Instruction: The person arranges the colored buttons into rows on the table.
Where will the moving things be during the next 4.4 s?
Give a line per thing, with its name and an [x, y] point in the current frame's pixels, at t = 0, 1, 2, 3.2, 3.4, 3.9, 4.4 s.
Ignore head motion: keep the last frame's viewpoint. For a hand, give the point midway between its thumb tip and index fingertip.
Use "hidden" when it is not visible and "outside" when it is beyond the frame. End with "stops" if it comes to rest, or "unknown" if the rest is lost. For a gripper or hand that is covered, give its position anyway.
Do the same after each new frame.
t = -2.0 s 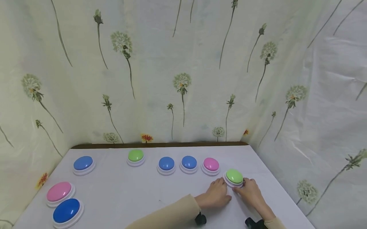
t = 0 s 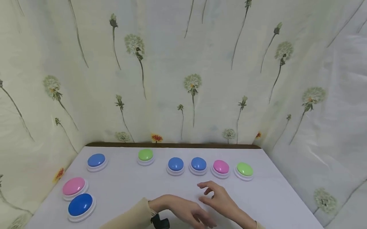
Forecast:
green button: [146, 156] [146, 156] [146, 156] [144, 160] [147, 160] [159, 165] [171, 175]
left hand: [215, 221] [160, 178] [145, 154] [149, 163] [152, 163] [162, 169] [174, 178]
right hand: [206, 188] [171, 180] [160, 157] [155, 162] [158, 161] [171, 167] [183, 177]

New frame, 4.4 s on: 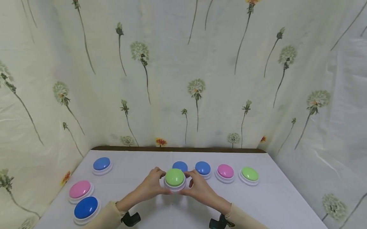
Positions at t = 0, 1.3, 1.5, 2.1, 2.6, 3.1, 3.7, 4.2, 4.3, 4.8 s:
green button: [175, 179] [179, 193] stops
left hand: [178, 182] [180, 194] [177, 192] [159, 198] [130, 202] [94, 198] [92, 205] [90, 209] [91, 209] [96, 207]
right hand: [187, 181] [191, 192] [190, 186] [170, 186] [150, 190] [129, 193] [114, 199] [105, 206] [105, 206] [110, 205]

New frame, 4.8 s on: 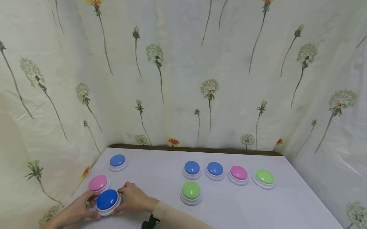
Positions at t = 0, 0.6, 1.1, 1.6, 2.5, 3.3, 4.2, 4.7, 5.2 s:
dark blue button: [108, 201] [128, 194] [160, 197] [194, 211] [219, 198] [218, 194] stops
left hand: [112, 201] [131, 193] [162, 196] [196, 211] [220, 200] [220, 197] [192, 221] [152, 210] [102, 199]
right hand: [124, 199] [144, 192] [175, 196] [207, 209] [231, 197] [230, 192] [202, 202] [184, 204] [148, 191]

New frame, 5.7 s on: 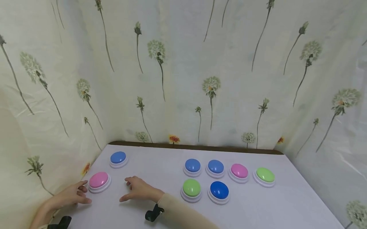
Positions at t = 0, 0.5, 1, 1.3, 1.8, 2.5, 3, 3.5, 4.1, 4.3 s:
pink button: [99, 181] [101, 182] [108, 185] [108, 184] [115, 180] [151, 179] [182, 194] [211, 213] [243, 221] [250, 220]
left hand: [100, 188] [106, 184] [113, 184] [113, 184] [120, 181] [153, 182] [182, 196] [213, 216] [242, 224] [249, 221]
right hand: [132, 186] [125, 186] [124, 186] [125, 185] [132, 181] [166, 180] [195, 194] [223, 212] [254, 222] [261, 220]

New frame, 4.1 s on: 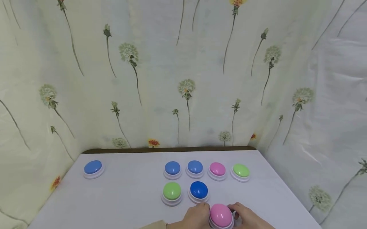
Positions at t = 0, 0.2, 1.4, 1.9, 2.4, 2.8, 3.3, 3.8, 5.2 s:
pink button: [221, 216] [227, 214] [225, 193] stops
light blue button: [93, 168] [93, 168] [93, 168] [93, 168] [93, 168] [93, 168] [93, 168] [93, 168] [100, 177]
left hand: [220, 220] [227, 216] [227, 200] [222, 217] unknown
right hand: [232, 216] [237, 213] [235, 193] [221, 192] [193, 210] [180, 217] [148, 209] [122, 181] [116, 177]

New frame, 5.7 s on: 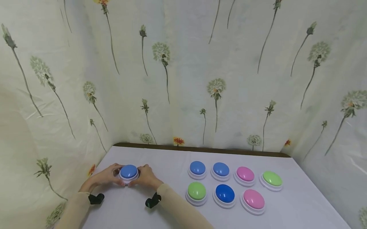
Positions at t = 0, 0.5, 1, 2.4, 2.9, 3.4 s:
light blue button: [129, 173] [131, 173] [148, 180] outside outside outside
left hand: [135, 172] [137, 173] [153, 181] outside unknown
right hand: [141, 174] [143, 175] [160, 182] outside unknown

